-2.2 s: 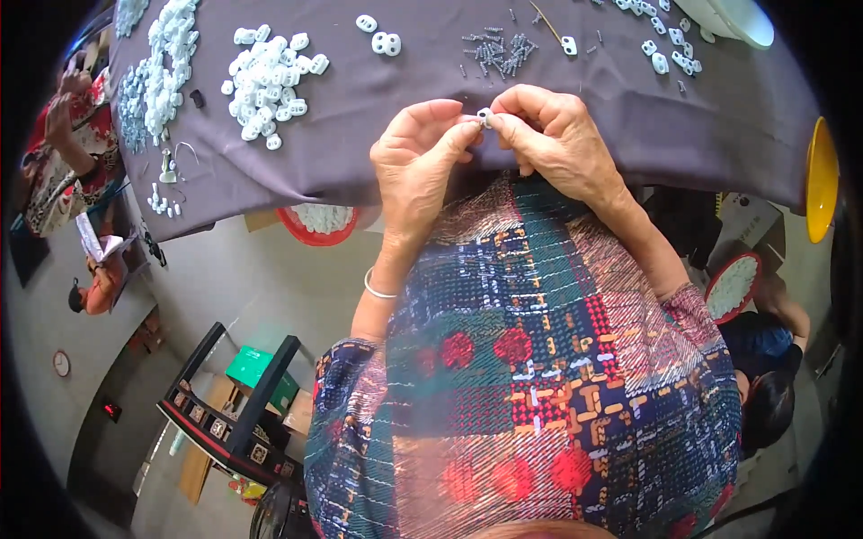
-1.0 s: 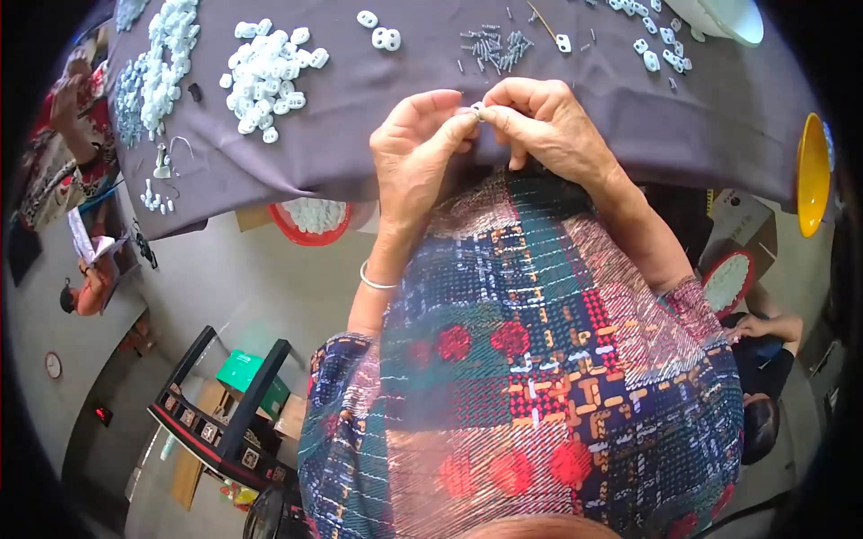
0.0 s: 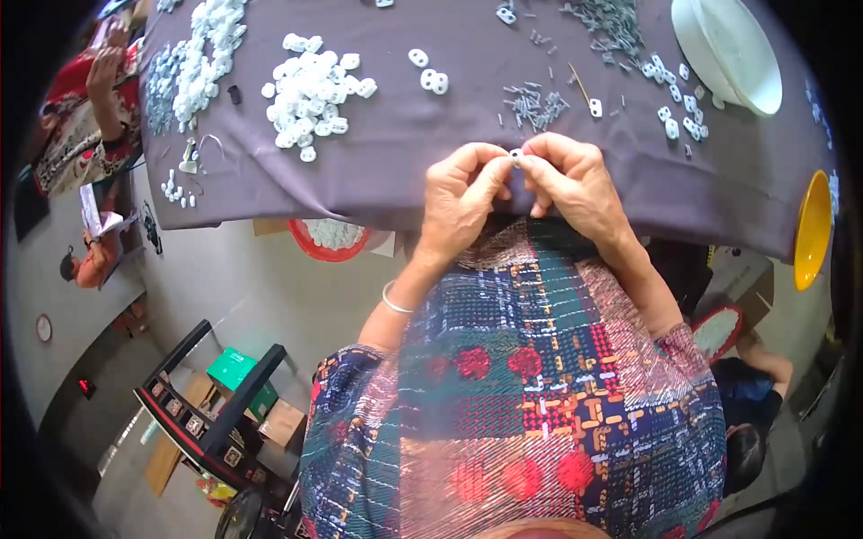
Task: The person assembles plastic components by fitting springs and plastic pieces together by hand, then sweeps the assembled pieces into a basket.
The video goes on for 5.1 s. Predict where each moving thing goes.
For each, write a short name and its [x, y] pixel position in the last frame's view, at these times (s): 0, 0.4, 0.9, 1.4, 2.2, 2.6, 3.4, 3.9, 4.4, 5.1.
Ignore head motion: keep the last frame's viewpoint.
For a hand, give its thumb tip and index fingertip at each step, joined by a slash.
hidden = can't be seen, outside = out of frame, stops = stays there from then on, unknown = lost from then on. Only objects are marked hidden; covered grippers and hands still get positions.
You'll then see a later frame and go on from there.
small white plastic insert: [516, 155] [516, 155] [517, 151] [517, 151] [519, 150] [516, 150] [507, 156] [505, 167] [501, 168] [497, 180]
small metal spring: [504, 156] [505, 156] [507, 157] [507, 156] [508, 156] [506, 155] [496, 163] [497, 173] hidden hidden
white two-hole plastic shell: [440, 82] [440, 82] [439, 80] [446, 129] [448, 137] [468, 124] [482, 170] [488, 178] [487, 181] [489, 188]
left hand: [506, 161]/[509, 162] [507, 161]/[509, 161] [441, 89]/[425, 84] [446, 132]/[433, 120] [439, 147]/[417, 141] [468, 128]/[454, 121] [466, 170]/[471, 154] [476, 178]/[479, 162] [478, 179]/[481, 166] [481, 184]/[485, 173]
right hand: [521, 158]/[517, 163] [522, 157]/[516, 164] [522, 153]/[519, 160] [522, 152]/[519, 159] [523, 153]/[520, 158] [522, 151]/[519, 158] [514, 163]/[511, 161] [511, 171]/[509, 171] [509, 172]/[507, 171] [505, 180]/[505, 181]

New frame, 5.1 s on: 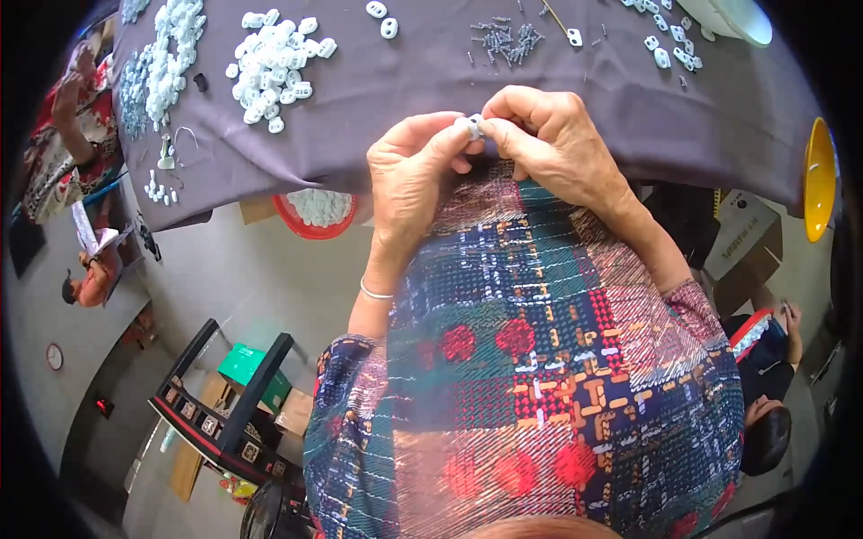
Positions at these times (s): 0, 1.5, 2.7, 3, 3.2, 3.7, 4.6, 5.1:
small white plastic insert: [476, 123] [468, 103] [458, 108] [455, 109] hidden hidden hidden hidden
white two-hole plastic shell: [465, 128] [463, 108] [452, 110] [449, 111] hidden hidden hidden hidden
white two-hole plastic shell: [376, 9] [376, 9] [376, 9] [376, 9] [376, 9] [403, 8] [436, 17] [436, 17]
small white plastic insert: outside outside outside outside outside outside [457, 2] hidden
left hand: [458, 128]/[462, 118] [439, 108]/[446, 98] [446, 131]/[451, 123] [422, 104]/[428, 101] [300, 63]/[295, 55] [411, 24]/[401, 13] [439, 60]/[439, 51] [445, 65]/[440, 54]
right hand: [484, 120]/[485, 124] [466, 125]/[480, 101] [468, 144]/[481, 138] [479, 123]/[478, 103] [498, 87]/[495, 58] [504, 90]/[501, 70] [477, 6]/outside outside

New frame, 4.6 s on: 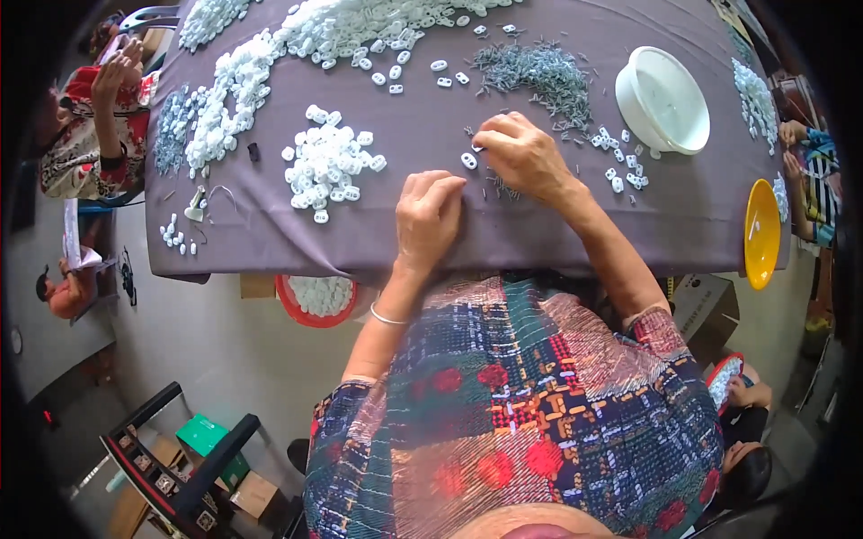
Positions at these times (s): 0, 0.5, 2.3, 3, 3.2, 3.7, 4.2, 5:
small metal spring: hidden hidden hidden [451, 178] [451, 177] [447, 177] [452, 179] [434, 161]
left hand: [456, 190]/[458, 183] [460, 194]/[459, 186] [451, 180]/[448, 170] [451, 185]/[446, 179] [450, 183]/[446, 180] [443, 181]/[444, 180] [444, 178]/[442, 180] [422, 207]/[414, 199]
right hand: [489, 148]/[481, 139] [466, 136]/[470, 128] [472, 134]/[472, 133] [458, 173]/[455, 179] [460, 172]/[456, 175] [458, 175]/[452, 178] [464, 177]/[459, 174] [516, 210]/[512, 200]

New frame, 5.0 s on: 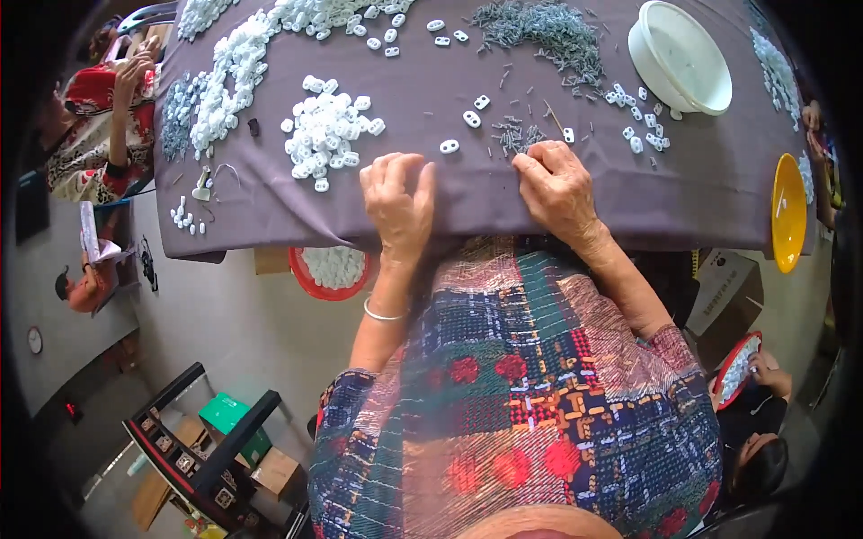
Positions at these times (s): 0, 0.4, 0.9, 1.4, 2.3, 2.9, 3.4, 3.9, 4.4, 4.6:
small white plastic insert: [481, 101] [481, 101] [481, 101] [481, 100] [509, 131] [531, 158] [528, 159] [514, 181] [508, 190] [506, 191]
small metal spring: [436, 120] [427, 113] [427, 113] [427, 113] [427, 113] hidden hidden [491, 181] [498, 190] [496, 190]
left hand: [427, 170]/[419, 161] [444, 152]/[433, 143] [456, 157]/[449, 154] [459, 159]/[455, 152] [435, 149]/[431, 141] [430, 122]/[421, 113] [448, 136]/[444, 132] [484, 189]/[477, 169] [493, 199]/[483, 174] [493, 198]/[482, 175]
right hand: [528, 171]/[522, 159] [534, 157]/[532, 147] [495, 100]/[494, 89] [488, 104]/[487, 93] [496, 92]/[492, 83] [539, 157]/[532, 147] [532, 158]/[525, 154] [521, 185]/[515, 176] [515, 191]/[510, 187] [515, 191]/[509, 188]

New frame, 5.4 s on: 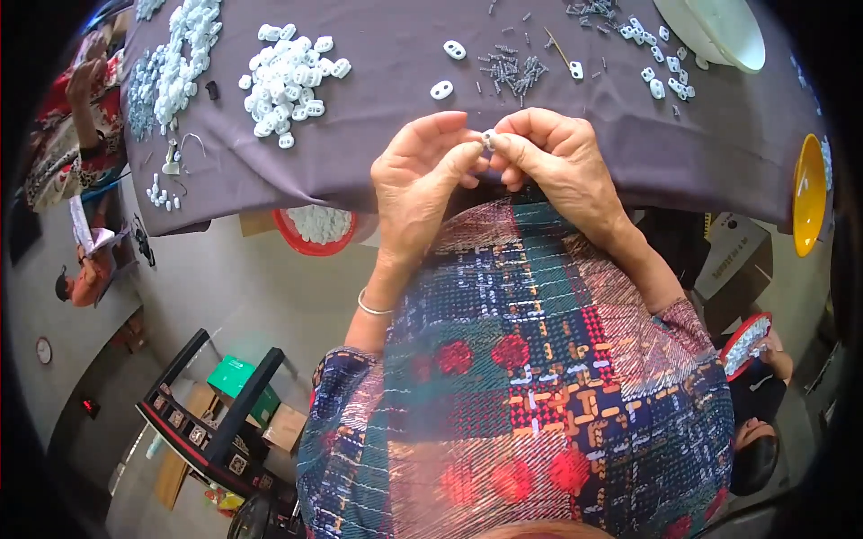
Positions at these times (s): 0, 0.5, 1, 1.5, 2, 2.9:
white two-hole plastic shell: [441, 89] [441, 89] [441, 89] [441, 89] [441, 89] [431, 108]
small white plastic insert: [488, 137] [484, 134] [489, 136] [491, 124] [493, 124] [517, 104]
small metal spring: [480, 139] hidden hidden hidden hidden [505, 107]
left hand: [471, 144]/[463, 120] [472, 140]/[479, 137] [476, 139]/[480, 136] [475, 129]/[483, 128] [484, 128]/[490, 128] [430, 107]/[429, 96]
right hand: [497, 139]/[490, 142] [493, 133]/[486, 136] [495, 135]/[490, 136] [496, 122]/[492, 127] [498, 122]/[495, 126] [523, 106]/[519, 108]

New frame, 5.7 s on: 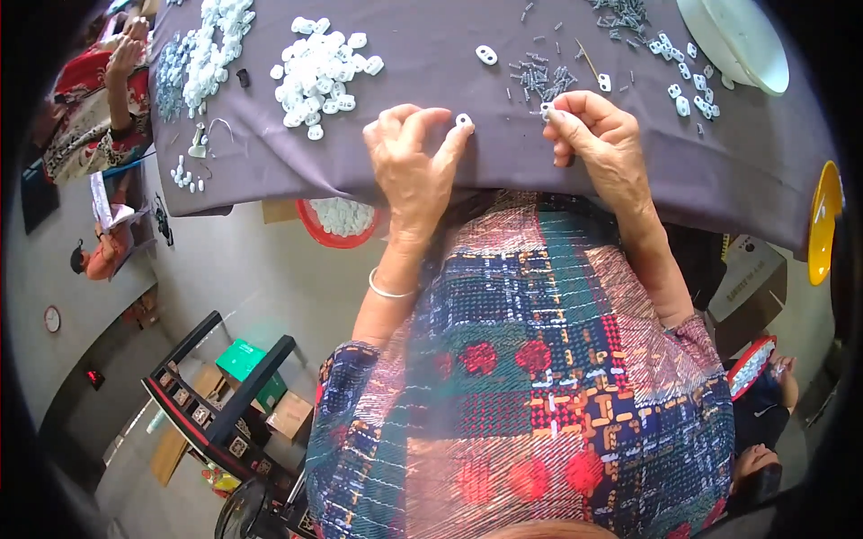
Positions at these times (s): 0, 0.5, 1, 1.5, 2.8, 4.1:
white two-hole plastic shell: [464, 123] [480, 130] [490, 153] [498, 163] [502, 181] [490, 154]
small white plastic insert: [546, 110] [547, 116] [520, 141] [517, 155] [511, 176] [496, 148]
small metal spring: [534, 112] [533, 119] [508, 146] [508, 159] hidden hidden
left hand: [465, 132]/[442, 121] [466, 131]/[465, 122] [476, 155]/[478, 139] [489, 164]/[490, 153] [495, 178]/[497, 169] [470, 151]/[477, 146]
right hand: [552, 113]/[546, 110] [554, 118]/[547, 115] [530, 142]/[523, 141] [524, 158]/[521, 157] [521, 176]/[517, 182] [498, 168]/[504, 134]

